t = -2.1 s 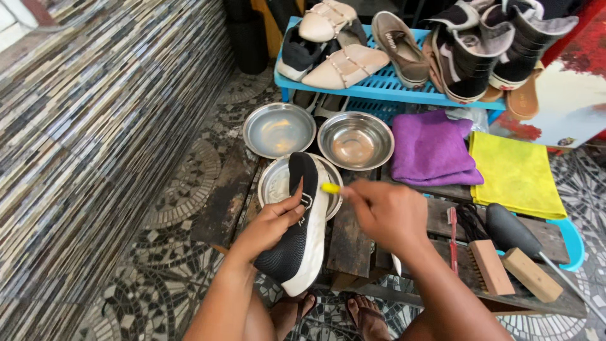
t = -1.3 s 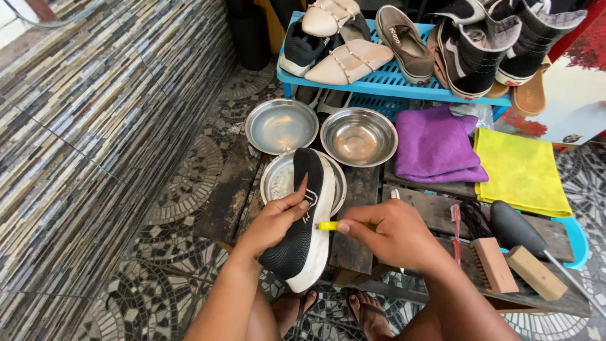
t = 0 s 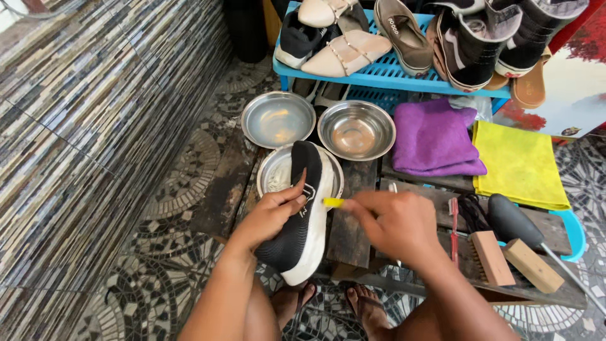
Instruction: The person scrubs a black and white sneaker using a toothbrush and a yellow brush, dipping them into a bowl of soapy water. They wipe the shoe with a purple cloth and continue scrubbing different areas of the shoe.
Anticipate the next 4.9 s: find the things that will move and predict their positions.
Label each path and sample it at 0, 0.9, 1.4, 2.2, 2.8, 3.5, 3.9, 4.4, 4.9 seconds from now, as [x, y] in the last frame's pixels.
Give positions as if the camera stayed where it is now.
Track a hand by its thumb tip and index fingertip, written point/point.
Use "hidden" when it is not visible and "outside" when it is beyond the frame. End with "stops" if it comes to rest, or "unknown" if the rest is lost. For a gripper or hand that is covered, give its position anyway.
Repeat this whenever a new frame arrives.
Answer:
black and white sneaker with N logo: [302, 216] [298, 218] [299, 215] [300, 215] [299, 250] [307, 255] [315, 256] stops
yellow brush: [336, 203] [322, 218] [331, 191] [349, 190] [368, 205] [366, 212] [363, 232] [360, 212] [360, 222]
left hand: [303, 199]/[308, 177] [300, 199]/[303, 174] [299, 197]/[302, 174] [299, 202]/[297, 186] [302, 210]/[301, 193] [324, 224]/[324, 214] [329, 227]/[329, 218] [330, 226]/[331, 218] [335, 228]/[335, 221]
right hand: [348, 205]/[357, 217] [331, 220]/[337, 226] [343, 196]/[354, 207] [360, 193]/[351, 204] [378, 201]/[373, 199] [372, 197]/[374, 206] [363, 201]/[377, 218] [364, 182]/[387, 199] [359, 191]/[384, 205]

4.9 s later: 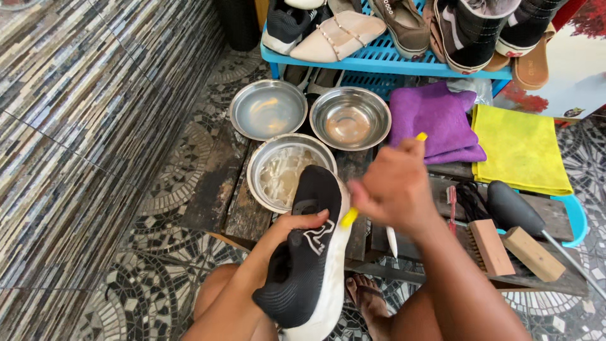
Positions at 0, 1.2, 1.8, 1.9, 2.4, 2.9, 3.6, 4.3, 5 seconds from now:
black and white sneaker with N logo: [311, 254] [310, 250] [306, 245] [302, 244] [302, 242] [292, 240] [291, 239] [288, 235] [281, 222]
yellow brush: [352, 215] [352, 197] [345, 195] [333, 228] [338, 195] [320, 235] [317, 242] [316, 253] [385, 151]
left hand: [328, 221]/[329, 213] [324, 219]/[323, 209] [318, 212]/[322, 209] [316, 206]/[320, 206] [310, 203]/[315, 206] [301, 193]/[304, 192] [299, 189]/[310, 189] [296, 195]/[307, 199] [273, 182]/[279, 189]
right hand: [350, 183]/[377, 196] [356, 165]/[382, 188] [358, 168]/[374, 190] [343, 198]/[362, 217] [356, 168]/[372, 197] [329, 200]/[352, 232] [329, 209]/[349, 232] [325, 216]/[352, 246] [403, 146]/[390, 172]

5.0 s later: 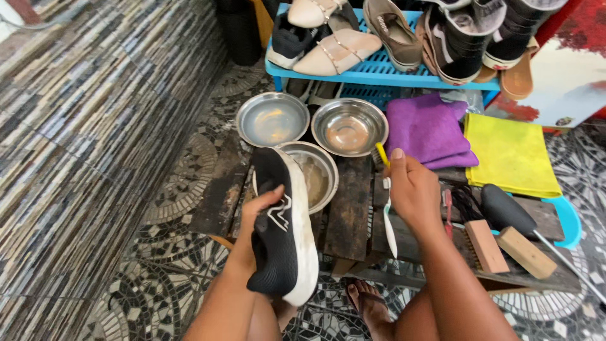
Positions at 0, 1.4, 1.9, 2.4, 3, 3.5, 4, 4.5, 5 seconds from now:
black and white sneaker with N logo: [283, 225] [320, 210] [317, 220] [314, 249] [304, 238] [320, 253] [313, 253] [318, 256] [311, 253]
yellow brush: [383, 154] [415, 203] stops
purple cloth: [428, 131] [431, 125] [449, 129] [392, 251] [360, 247] [365, 221] [354, 234] [368, 238] [365, 238]
left hand: [275, 187]/[281, 194] [316, 181]/[326, 185] [314, 189]/[323, 193] [305, 200]/[358, 206] [305, 196]/[318, 206] [326, 207]/[336, 220] [322, 206]/[335, 222] [328, 214]/[337, 227] [315, 219]/[317, 204]
right hand: [399, 151]/[387, 176] [415, 172]/[403, 145] [469, 115]/[468, 107] [422, 195]/[407, 186] [354, 276]/[330, 272] [359, 225]/[351, 224] [350, 239]/[340, 230] [361, 228]/[369, 218] [381, 227]/[367, 220]

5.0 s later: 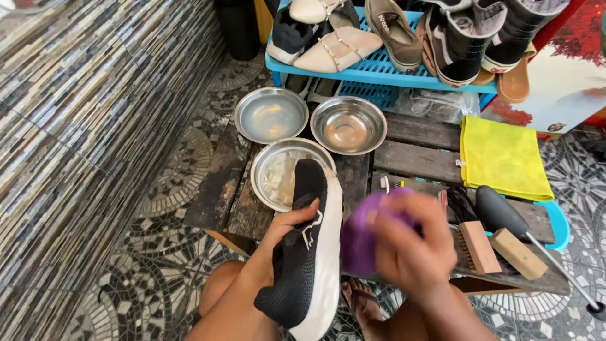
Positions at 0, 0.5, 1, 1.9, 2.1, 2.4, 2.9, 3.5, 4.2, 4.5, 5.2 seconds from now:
black and white sneaker with N logo: [309, 251] [306, 252] [292, 236] [278, 223] [280, 228] [269, 217] [252, 185] [251, 190] [257, 201] [258, 204] [258, 207]
yellow brush: [401, 185] [401, 185] [401, 185] [401, 185] [401, 185] [401, 185] [402, 175] [285, 173] [301, 170] [301, 180] [312, 174]
purple cloth: [367, 232] [364, 224] [462, 166] [412, 139] [416, 140] [421, 141] stops
left hand: [314, 216]/[315, 202] [309, 211]/[317, 210] [306, 196]/[324, 203] [278, 188]/[304, 208] [279, 190]/[300, 192] [256, 213]/[265, 215] [226, 179]/[225, 167] [237, 166]/[253, 171] [245, 171]/[262, 180] [245, 161]/[268, 172] [250, 173]/[268, 181]
right hand: [381, 224]/[367, 216] [387, 184]/[364, 185] [507, 124]/[518, 112] [406, 143]/[424, 122] [407, 151]/[409, 126] [416, 175]/[431, 168] [419, 193]/[433, 188] [330, 177]/[330, 172] [329, 181]/[328, 175] [325, 188]/[321, 183] [333, 186]/[332, 181]

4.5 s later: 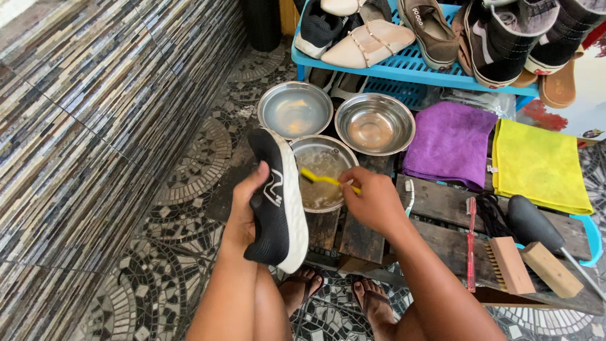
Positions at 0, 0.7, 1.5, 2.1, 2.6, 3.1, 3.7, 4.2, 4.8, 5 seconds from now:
black and white sneaker with N logo: [278, 200] [277, 202] [276, 202] [275, 201] [283, 199] [281, 199] [285, 198] [299, 204] [292, 201] [292, 198]
yellow brush: [329, 180] [339, 174] [338, 174] [349, 162] [354, 172] [377, 161] [360, 176] [469, 202] [443, 207] [443, 207]
white and teal toothbrush: [410, 197] [410, 197] [410, 197] [410, 197] [410, 197] [410, 197] [410, 197] [410, 197] [410, 197] [427, 193]
left hand: [268, 155]/[290, 167] [272, 167]/[289, 176] [268, 169]/[284, 178] [266, 166]/[283, 176] [278, 162]/[294, 174] [276, 163]/[293, 174] [278, 163]/[293, 174] [295, 162]/[318, 183] [282, 157]/[288, 150] [276, 152]/[291, 155]
right hand: [347, 186]/[342, 181] [354, 185]/[353, 179] [353, 184]/[353, 178] [362, 173]/[361, 171] [371, 184]/[376, 200] [383, 180]/[372, 199] [370, 204]/[367, 219] [454, 214]/[464, 218] [417, 213]/[435, 217] [411, 214]/[420, 219]

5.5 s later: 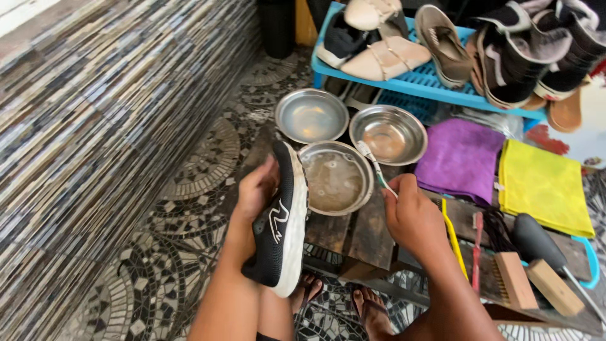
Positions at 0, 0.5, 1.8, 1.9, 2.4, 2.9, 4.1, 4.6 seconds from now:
black and white sneaker with N logo: [282, 221] [275, 230] [264, 219] [265, 220] [277, 220] [283, 236] [301, 260] [299, 268]
white and teal toothbrush: [377, 170] [343, 139] [332, 122] [333, 127] [336, 131] [370, 175] [390, 186] [399, 208]
left hand: [269, 157]/[283, 152] [282, 172]/[295, 174] [278, 152]/[292, 181] [277, 151]/[294, 179] [277, 155]/[290, 156] [289, 191]/[295, 171] [326, 202]/[335, 199] [329, 215]/[343, 215]
right hand: [386, 194]/[395, 190] [364, 154]/[367, 150] [343, 126]/[343, 124] [343, 133]/[345, 129] [343, 140]/[349, 136] [381, 196]/[381, 186] [400, 200]/[388, 192] [399, 222]/[400, 216]

